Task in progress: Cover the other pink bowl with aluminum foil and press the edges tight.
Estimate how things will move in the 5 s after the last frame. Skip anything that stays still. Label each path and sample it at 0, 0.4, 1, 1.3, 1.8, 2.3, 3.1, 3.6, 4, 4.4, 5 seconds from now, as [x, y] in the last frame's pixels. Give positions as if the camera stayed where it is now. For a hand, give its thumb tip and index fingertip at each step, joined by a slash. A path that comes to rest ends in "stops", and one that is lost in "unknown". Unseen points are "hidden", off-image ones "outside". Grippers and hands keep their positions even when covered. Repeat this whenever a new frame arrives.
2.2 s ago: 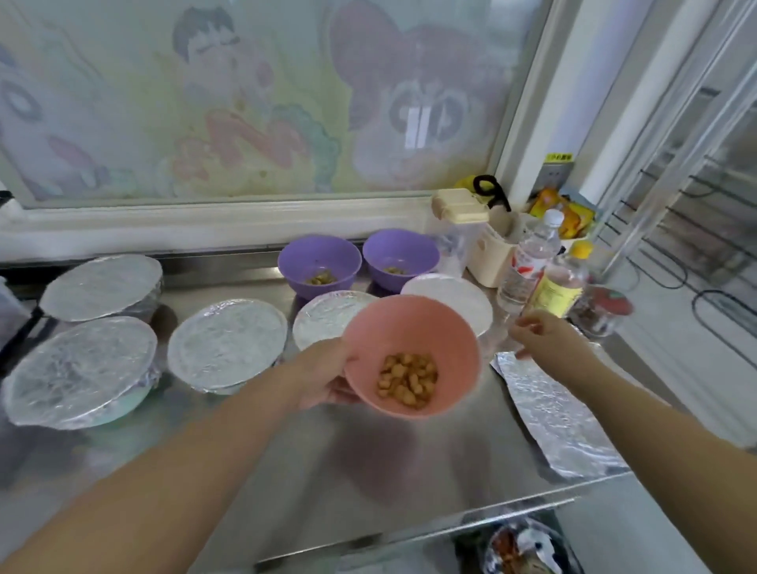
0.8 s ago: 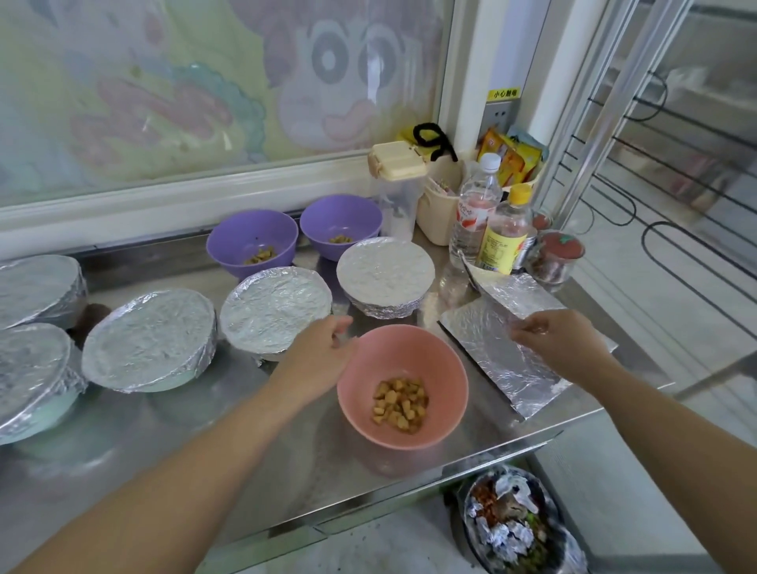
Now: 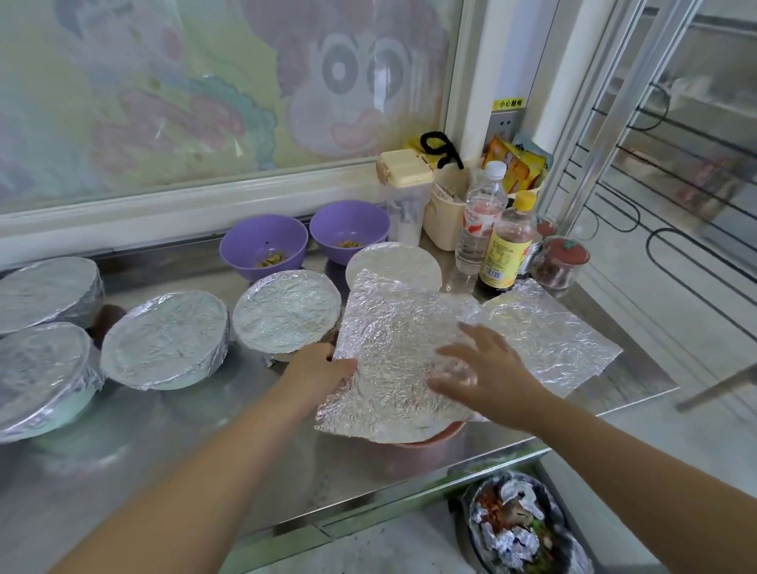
aluminum foil sheet: [400, 359] [393, 370] [402, 408] [415, 408] [405, 412] [404, 424] [405, 418] [406, 417] [412, 417] stops
left hand: [357, 363]/[346, 372] [355, 400]/[358, 386] [349, 385]/[321, 363] [411, 397]/[410, 344] [419, 438]/[401, 361] [422, 487]/[405, 373] [427, 489]/[401, 371] [429, 487]/[402, 371] [428, 486]/[402, 371] [435, 481]/[398, 371] [440, 478]/[396, 370]
right hand: [425, 387]/[432, 354] [459, 390]/[458, 351] [481, 413]/[476, 386] [485, 412]/[488, 381] [404, 391]/[410, 345] [414, 402]/[432, 350] [374, 344]/[378, 356] [382, 328]/[388, 351] [430, 349]/[423, 361] [461, 340]/[451, 344] [476, 369]/[445, 378]

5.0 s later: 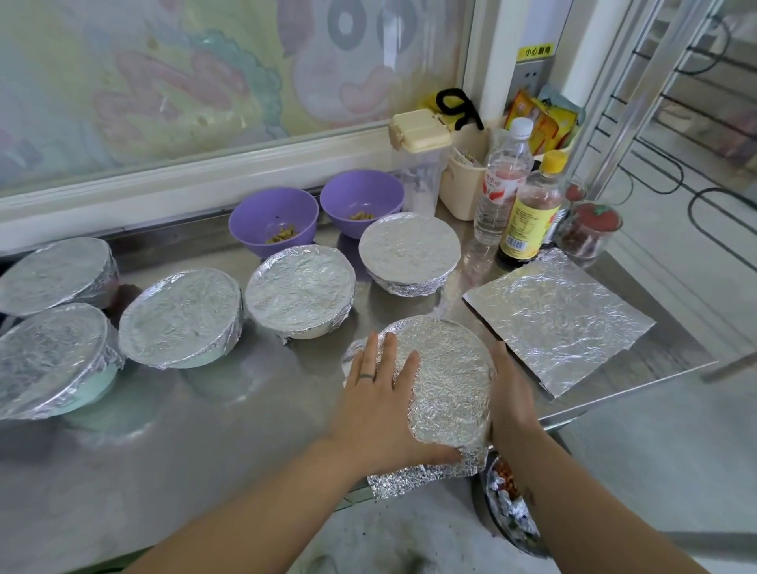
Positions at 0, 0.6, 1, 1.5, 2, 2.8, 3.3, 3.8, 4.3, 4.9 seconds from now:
aluminum foil sheet: [433, 395] [433, 381] [434, 380] [432, 382] [431, 380] [428, 380] [423, 380] [424, 380] [422, 384] [425, 378]
left hand: [461, 456]/[414, 347] [479, 439]/[408, 345] [469, 442]/[412, 347] [452, 448]/[418, 343] [387, 382]/[359, 339] [358, 351]/[345, 324] [398, 321]/[410, 314] [402, 323]/[408, 343] [422, 314]/[421, 331] [383, 333]/[399, 331]
right hand: [497, 345]/[465, 354] [497, 360]/[491, 342] [459, 308]/[461, 283] [431, 333]/[436, 312] [449, 330]/[451, 308] [445, 331]/[451, 309] [383, 412]/[448, 319] [381, 420]/[442, 325] stops

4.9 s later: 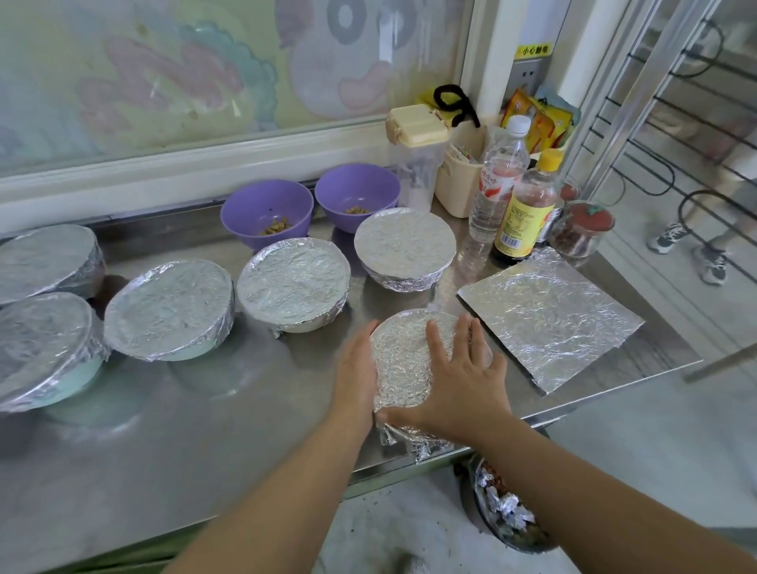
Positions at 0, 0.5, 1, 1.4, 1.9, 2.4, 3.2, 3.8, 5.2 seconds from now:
left hand: [378, 328]/[394, 325] [348, 339]/[357, 323] [356, 346]/[358, 327] [365, 321]/[376, 311] [381, 312]/[392, 305] [363, 366]/[375, 368] [367, 385]/[370, 379] [372, 391]/[370, 397] [366, 384]/[369, 357]
right hand: [378, 416]/[435, 320] [385, 365]/[458, 320] [394, 336]/[434, 296] [436, 321]/[463, 313] [453, 318]/[464, 316] [387, 419]/[389, 306] [387, 420]/[389, 310] [387, 420]/[389, 310] [394, 407]/[406, 298]

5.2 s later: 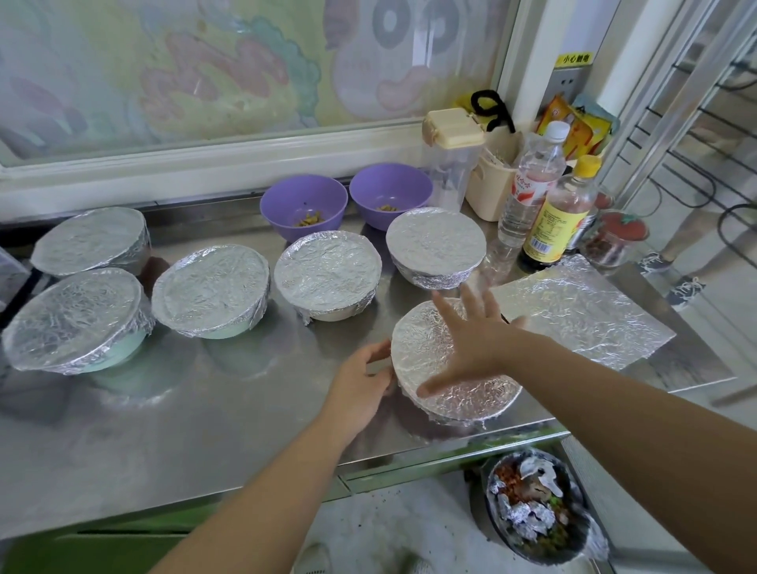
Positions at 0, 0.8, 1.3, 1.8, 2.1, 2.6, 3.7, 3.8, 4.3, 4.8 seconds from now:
left hand: [391, 373]/[395, 348] [392, 376]/[409, 360] [410, 391]/[402, 365] [422, 412]/[409, 388] [424, 416]/[408, 390] [412, 400]/[422, 407] [392, 360]/[392, 365] [400, 362]/[412, 365] [396, 335]/[429, 356] [421, 335]/[434, 350]
right hand: [419, 396]/[434, 293] [417, 405]/[422, 302] [429, 417]/[423, 306] [424, 416]/[426, 310] [423, 415]/[426, 310] stops

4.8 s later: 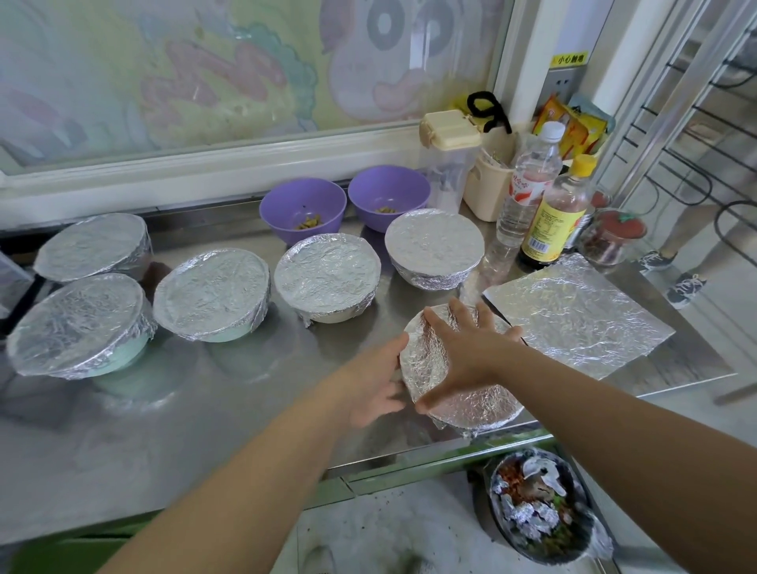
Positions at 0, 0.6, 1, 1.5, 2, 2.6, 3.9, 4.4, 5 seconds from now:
left hand: [421, 335]/[434, 350] [418, 330]/[427, 337] [417, 322]/[429, 319] [381, 368]/[391, 368] [402, 400]/[410, 406] [393, 418]/[408, 403] [407, 404]/[408, 400] [384, 346]/[410, 382] [390, 316]/[406, 325]
right hand: [418, 414]/[425, 309] [417, 414]/[427, 309] [414, 414]/[431, 308] [411, 394]/[431, 293] [409, 417]/[413, 311] [410, 417]/[413, 311] [409, 417]/[413, 311] [407, 417]/[413, 310] [412, 385]/[439, 295]

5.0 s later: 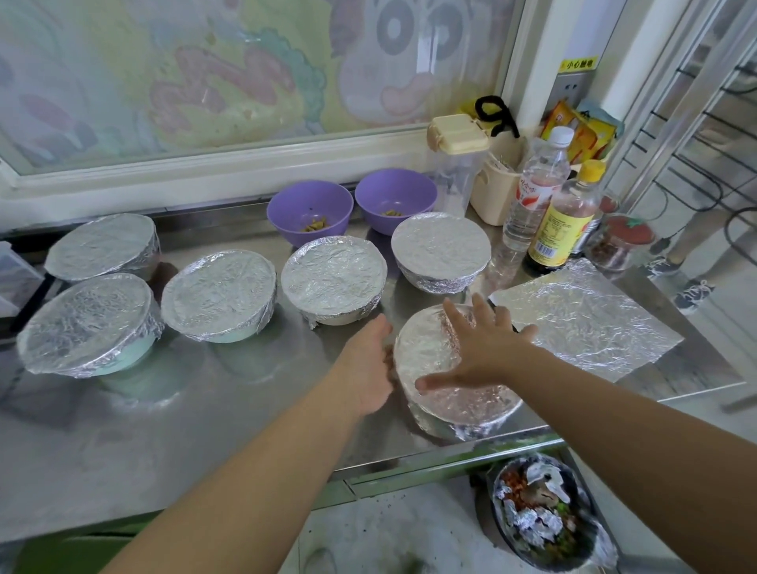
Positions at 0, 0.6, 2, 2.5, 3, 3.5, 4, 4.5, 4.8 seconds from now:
left hand: [395, 320]/[412, 329] [412, 324]/[425, 313] [408, 411]/[419, 415] [406, 405]/[408, 391] [392, 357]/[390, 358] [400, 409]/[398, 402] [417, 397]/[427, 389] [405, 346]/[431, 351] [399, 333]/[430, 336]
right hand: [417, 389]/[445, 299] [423, 402]/[443, 307] [409, 420]/[416, 312] [409, 420]/[416, 312] [410, 420]/[417, 312] [408, 417]/[417, 312] [409, 418]/[418, 312] [409, 418]/[417, 311] [398, 394]/[432, 302]

